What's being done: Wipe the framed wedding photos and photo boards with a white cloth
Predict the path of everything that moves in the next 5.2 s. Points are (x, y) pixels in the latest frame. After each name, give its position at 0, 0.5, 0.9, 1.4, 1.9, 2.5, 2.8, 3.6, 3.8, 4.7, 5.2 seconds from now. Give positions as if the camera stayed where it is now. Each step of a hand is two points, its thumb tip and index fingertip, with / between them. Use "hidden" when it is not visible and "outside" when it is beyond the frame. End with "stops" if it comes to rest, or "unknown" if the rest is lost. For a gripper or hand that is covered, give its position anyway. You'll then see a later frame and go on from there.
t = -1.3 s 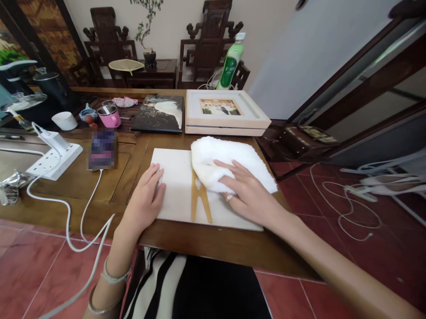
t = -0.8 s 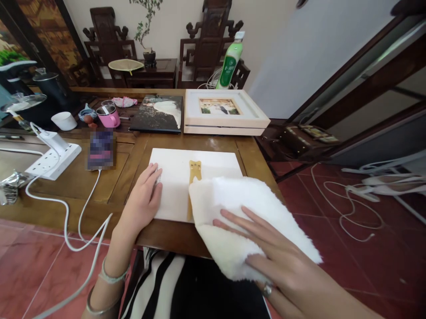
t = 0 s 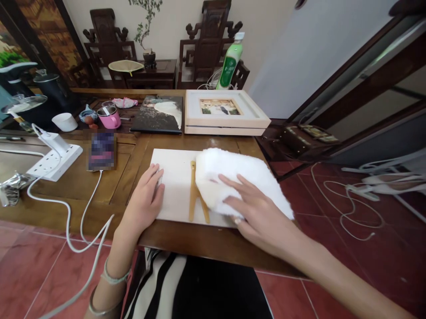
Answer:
fluffy white cloth: (240, 182) (231, 179) (217, 173) (206, 192) (209, 169) (211, 168) (206, 151) (207, 171) (206, 171) (212, 175) (212, 188)
right hand: (237, 213)/(220, 210) (242, 212)/(219, 211) (208, 200)/(189, 192) (215, 225)/(185, 216) (203, 196)/(184, 188) (207, 191)/(190, 183) (196, 166)/(184, 161) (210, 197)/(187, 189) (204, 198)/(183, 188) (217, 200)/(194, 192) (218, 224)/(196, 217)

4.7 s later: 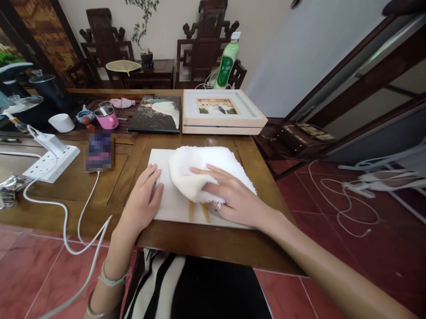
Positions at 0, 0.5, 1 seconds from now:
fluffy white cloth: (209, 175) (208, 188) (209, 198)
right hand: (214, 200)/(191, 192) (215, 223)/(193, 217) (218, 228)/(197, 225)

